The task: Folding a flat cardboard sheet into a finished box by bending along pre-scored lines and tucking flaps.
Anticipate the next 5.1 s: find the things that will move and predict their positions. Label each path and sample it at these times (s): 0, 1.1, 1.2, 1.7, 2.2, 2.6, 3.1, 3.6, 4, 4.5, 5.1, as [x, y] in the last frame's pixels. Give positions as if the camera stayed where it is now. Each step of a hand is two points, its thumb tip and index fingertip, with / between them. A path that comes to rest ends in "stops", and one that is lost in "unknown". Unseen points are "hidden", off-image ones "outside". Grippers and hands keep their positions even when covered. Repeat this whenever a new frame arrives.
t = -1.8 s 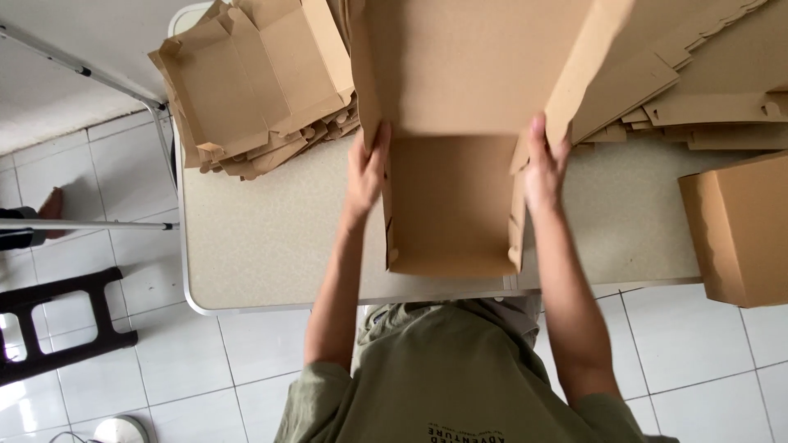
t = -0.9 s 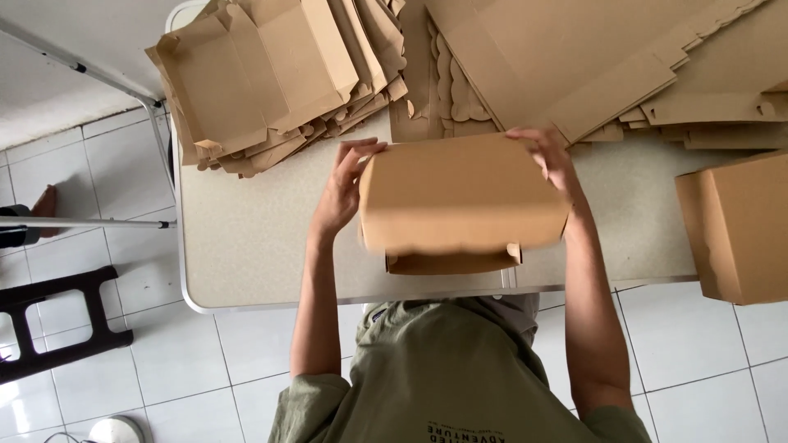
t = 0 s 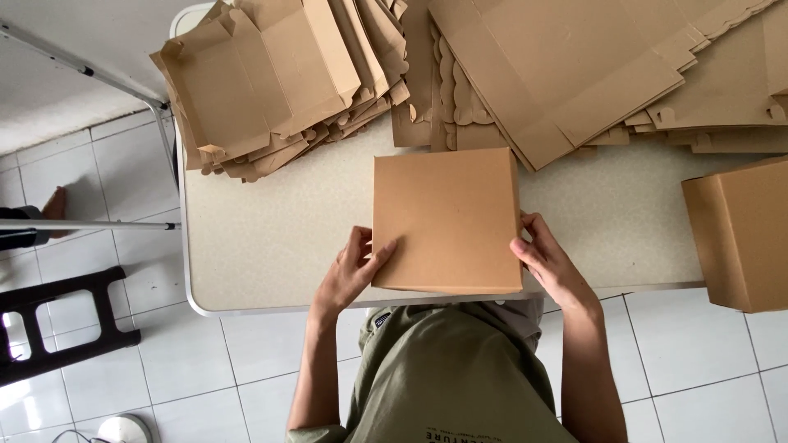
brown cardboard box: [446, 220] [456, 218] [455, 217] [449, 213] [453, 222] [446, 205] [485, 189] [469, 186] [488, 168] [464, 174] [497, 158]
left hand: [399, 251]/[390, 239] [409, 273]/[380, 240] [406, 266]/[384, 239] [395, 225]/[381, 202] [391, 212]/[364, 167] [375, 187]/[356, 154] [421, 208]/[395, 162] [405, 205]/[381, 164] [439, 211]/[402, 177] [366, 201]/[364, 184] [472, 240]/[421, 179]
right hand: [519, 244]/[518, 236] [498, 270]/[530, 232] [496, 280]/[517, 244] [486, 270]/[517, 212] [498, 215]/[538, 177] [483, 241]/[515, 190] [532, 239]/[541, 207] [531, 236]/[545, 198] [469, 242]/[465, 218] [473, 257]/[496, 214] [494, 228]/[495, 213]

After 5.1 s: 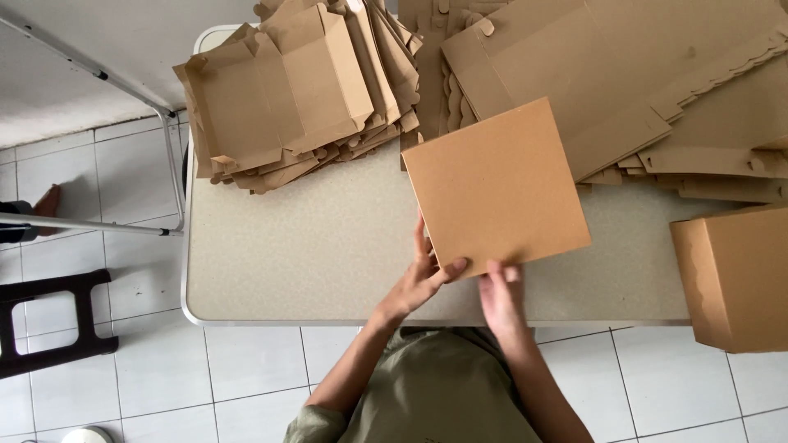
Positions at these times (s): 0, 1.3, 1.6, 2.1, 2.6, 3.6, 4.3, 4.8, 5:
brown cardboard box: [496, 188] [466, 200] [461, 197] [467, 224] [471, 211] [477, 258] [461, 234] [496, 220] [466, 204]
left hand: [471, 264]/[424, 203] [401, 211]/[390, 178] [397, 219]/[389, 187] [404, 236]/[381, 170] [402, 252]/[393, 173] [428, 277]/[411, 207] [432, 263]/[415, 211] [416, 252]/[380, 197] [396, 243]/[334, 195]
right hand: [490, 254]/[491, 240] [522, 236]/[525, 200] [530, 239]/[534, 197] [497, 255]/[547, 184] [493, 253]/[522, 206] [568, 290]/[637, 209] [489, 268]/[533, 228] [572, 283]/[615, 241] [536, 257]/[566, 212]

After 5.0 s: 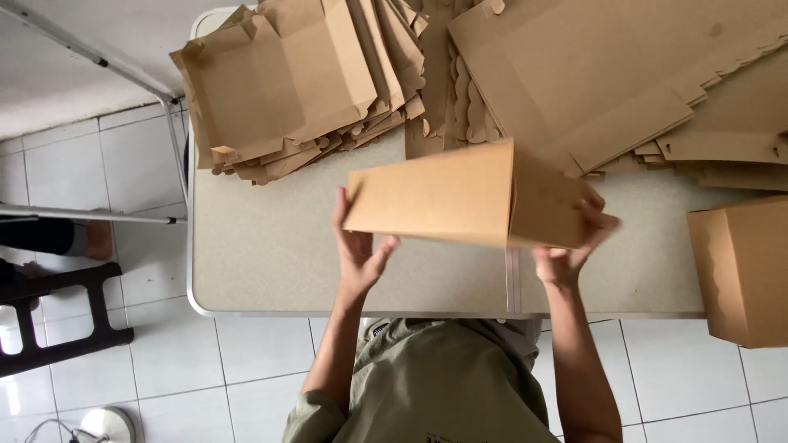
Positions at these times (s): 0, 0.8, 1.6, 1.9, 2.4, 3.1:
brown cardboard box: [474, 197] [462, 204] [460, 209] [487, 223] [464, 195] [477, 195]
left hand: [401, 237]/[337, 187] [408, 246]/[394, 210] [429, 249]/[372, 175] [407, 260]/[396, 193] [403, 227]/[383, 181] [431, 241]/[385, 187]
right hand: [547, 254]/[580, 205] [501, 239]/[527, 184] [509, 244]/[539, 213] [526, 246]/[575, 219] [514, 245]/[537, 205] [528, 245]/[542, 200]

